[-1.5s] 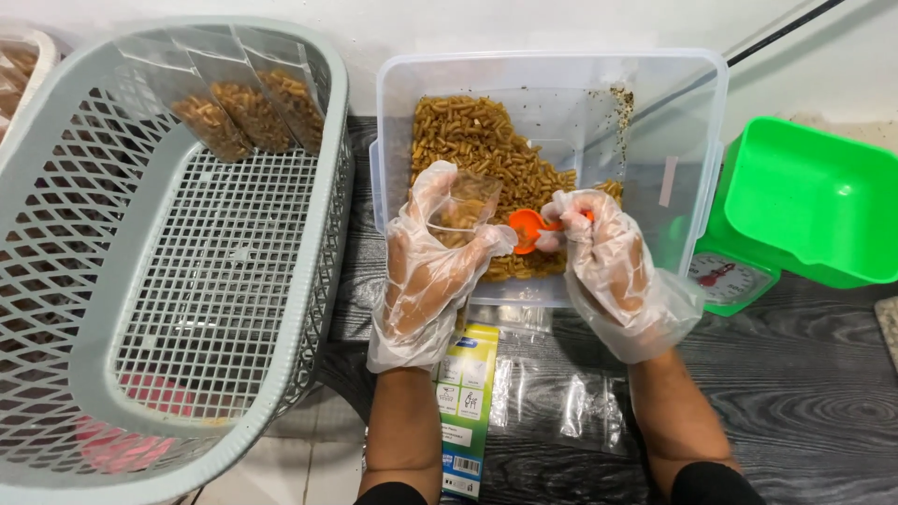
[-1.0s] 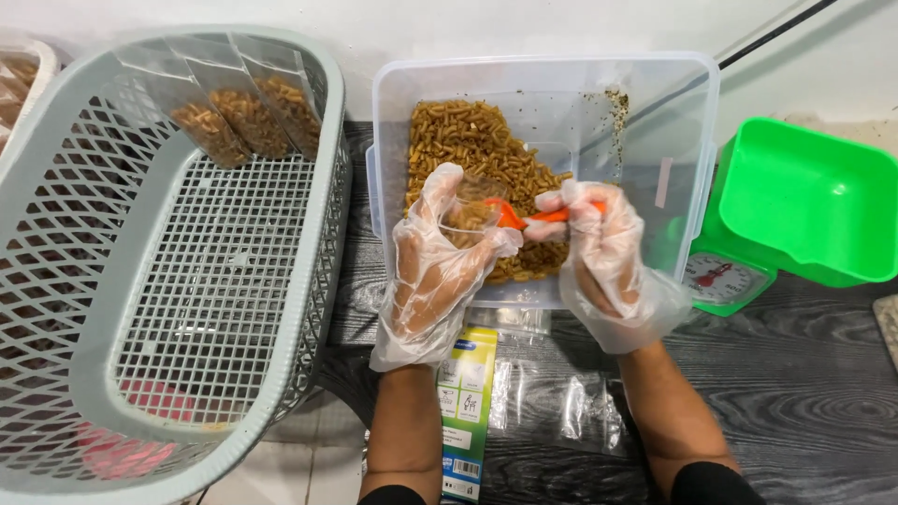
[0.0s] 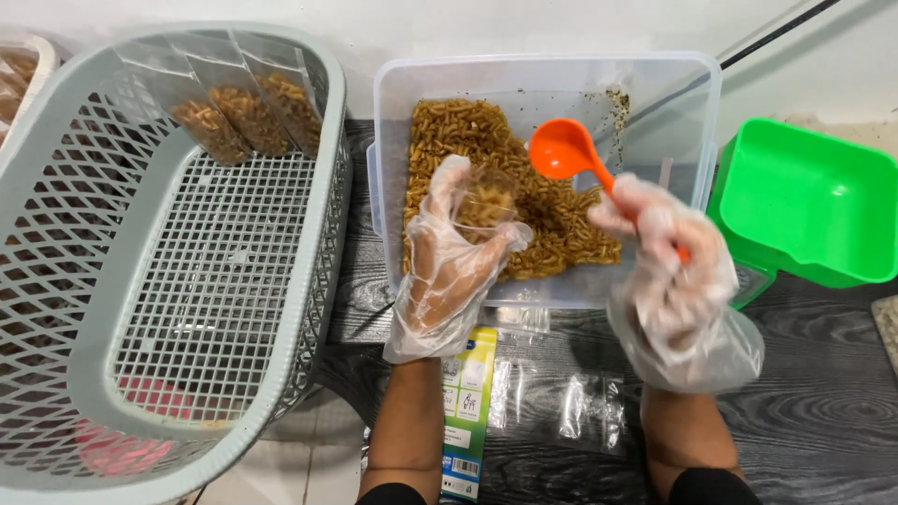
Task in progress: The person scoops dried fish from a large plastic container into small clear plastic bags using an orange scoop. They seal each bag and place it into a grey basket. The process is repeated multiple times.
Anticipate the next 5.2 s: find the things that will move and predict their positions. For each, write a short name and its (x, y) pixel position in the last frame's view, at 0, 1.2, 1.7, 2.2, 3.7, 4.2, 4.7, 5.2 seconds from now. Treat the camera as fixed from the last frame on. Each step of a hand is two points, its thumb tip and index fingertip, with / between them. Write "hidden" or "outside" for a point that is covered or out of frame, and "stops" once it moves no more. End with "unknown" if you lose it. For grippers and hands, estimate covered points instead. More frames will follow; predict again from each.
orange scoop: (596, 168) (535, 218) (545, 213) (567, 192) (532, 227) (518, 221) (566, 185) (586, 175)
small clear plastic bag of snacks: (484, 208) (452, 274) (454, 265) (484, 226) (442, 261) (451, 224) (484, 226) (476, 226)
left hand: (521, 225)/(462, 159) (484, 268)/(431, 177) (494, 273)/(434, 184) (503, 247)/(449, 175) (485, 278)/(420, 178) (501, 240)/(417, 173) (517, 247)/(447, 168) (510, 244)/(442, 167)
right hand: (652, 245)/(637, 241) (571, 204)/(558, 210) (612, 191)/(602, 195) (642, 254)/(640, 237) (570, 205)/(560, 214) (567, 198)/(559, 198) (654, 243)/(613, 214) (638, 242)/(628, 222)

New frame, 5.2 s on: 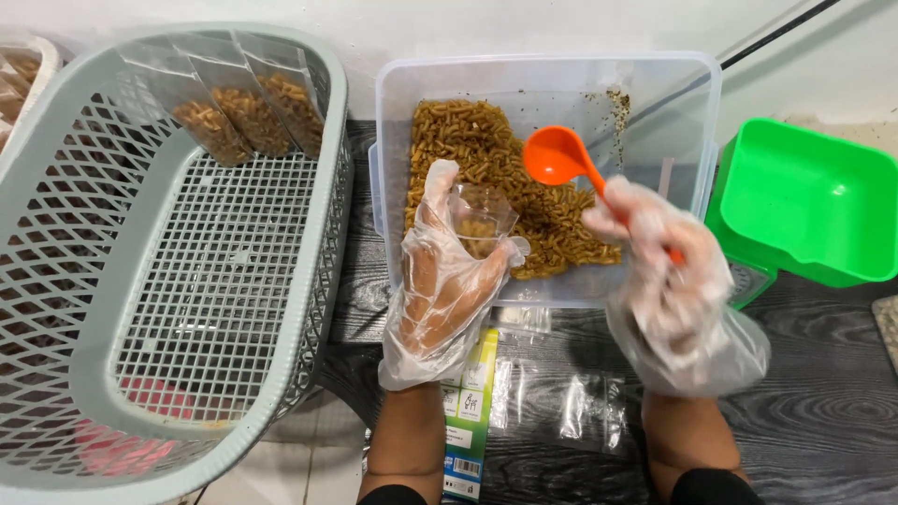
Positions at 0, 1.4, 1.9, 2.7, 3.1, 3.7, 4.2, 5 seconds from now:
orange scoop: (589, 173) (566, 191) (530, 201) (575, 213) (581, 244) stops
small clear plastic bag of snacks: (480, 223) (474, 222) (484, 228) (462, 307) (523, 277) (558, 278) (491, 366) (565, 380)
left hand: (513, 241)/(445, 165) (505, 243)/(444, 166) (511, 244)/(448, 160) (449, 318)/(428, 153) (537, 264)/(454, 154) (457, 278)/(473, 144) (441, 405)/(432, 238) (579, 458)/(570, 298)
right hand: (642, 239)/(632, 218) (666, 219)/(653, 198) (598, 331)/(593, 316) (561, 272)/(547, 254) (514, 377)/(546, 255) (540, 338)/(553, 280) (487, 397)/(484, 381) (526, 405)/(522, 358)

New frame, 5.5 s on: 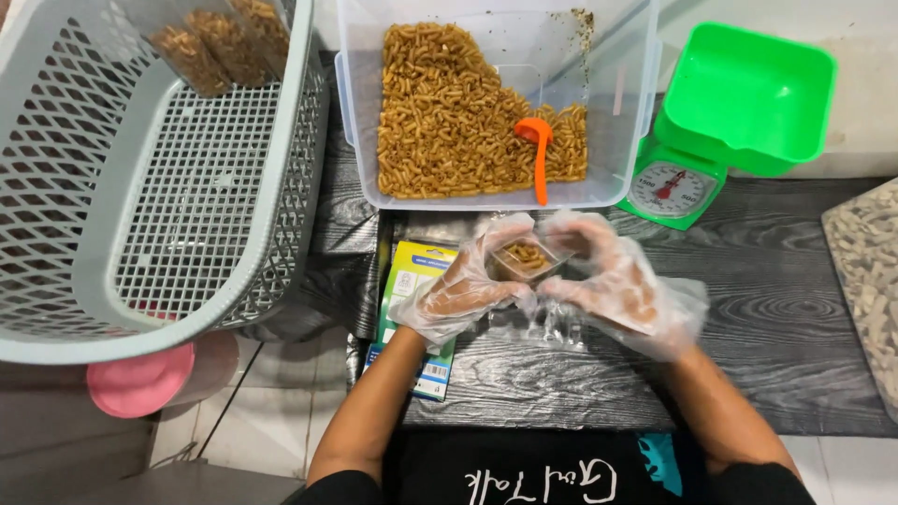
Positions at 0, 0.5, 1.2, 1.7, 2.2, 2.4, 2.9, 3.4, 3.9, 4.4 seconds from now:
small clear plastic bag of snacks: (523, 258) (528, 260) (537, 240) (537, 238) (526, 252) (527, 256) (555, 249) (559, 248) (572, 257) (825, 72)
left hand: (531, 298)/(531, 225) (504, 284)/(504, 248) (482, 273)/(474, 273) (475, 268)/(478, 264) (470, 265)/(486, 252) (458, 272)/(471, 261) (489, 277)/(475, 246) (546, 287)/(527, 222) (515, 251)/(538, 251) (746, 36)/(786, 5)
right hand: (525, 290)/(543, 234) (543, 267)/(552, 275) (593, 235)/(594, 258) (596, 227)/(595, 243) (585, 238)/(582, 259) (584, 250)/(576, 265) (576, 248)/(583, 257) (588, 261)/(591, 221) (646, 275)/(612, 257) outside/(880, 81)

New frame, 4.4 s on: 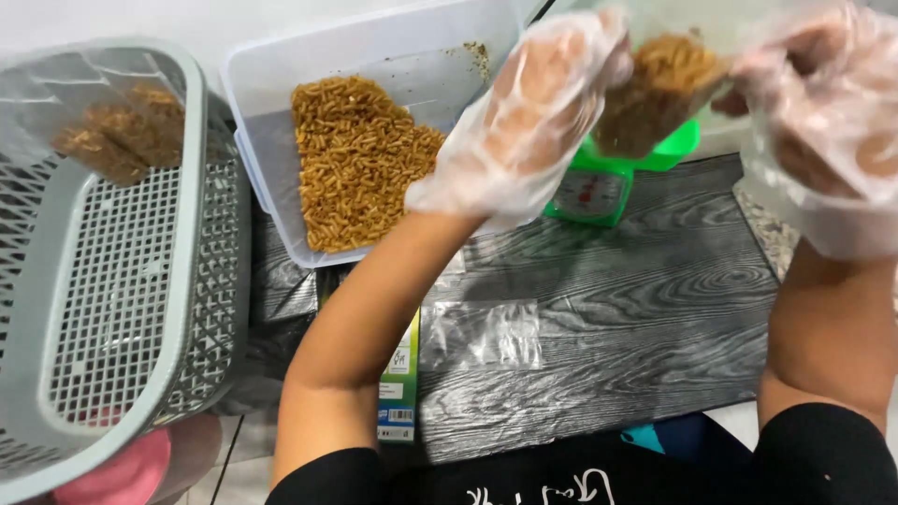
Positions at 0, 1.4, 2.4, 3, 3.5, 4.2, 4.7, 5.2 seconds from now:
small clear plastic bag of snacks: (659, 87) (637, 81) (452, 202) (462, 203) (470, 202) (454, 205) (418, 185) (464, 155)
left hand: (572, 75)/(599, 43) (606, 70)/(609, 39) (447, 195)/(447, 175) (459, 191)/(464, 176) (478, 185)/(472, 179) (470, 194)/(455, 174) (430, 202)/(410, 157) (480, 176)/(452, 89)
right hand: (732, 50)/(717, 81) (691, 49)/(688, 53) (411, 144)/(423, 161) (422, 144)/(432, 155) (434, 151)/(447, 158) (438, 146)/(446, 153) (460, 145)/(464, 156) (519, 118)/(521, 126)

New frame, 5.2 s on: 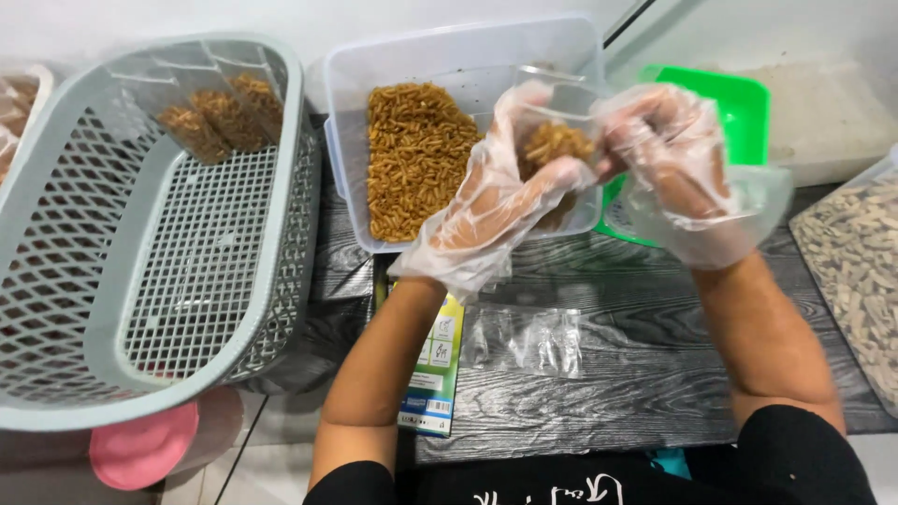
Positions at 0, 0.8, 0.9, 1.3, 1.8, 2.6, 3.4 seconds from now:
small clear plastic bag of snacks: (556, 151) (721, 96) (711, 102) (704, 105) (704, 105) (625, 173) (495, 294)
left hand: (580, 167)/(550, 92) (736, 63)/(720, 29) (726, 68)/(706, 28) (712, 77)/(685, 20) (714, 80)/(693, 22) (608, 151)/(610, 117) (474, 291)/(479, 283)
right hand: (607, 123)/(607, 131) (787, 54)/(791, 64) (769, 62)/(774, 71) (781, 69)/(789, 67) (777, 81)/(786, 72) (673, 135)/(664, 146) (527, 286)/(524, 283)

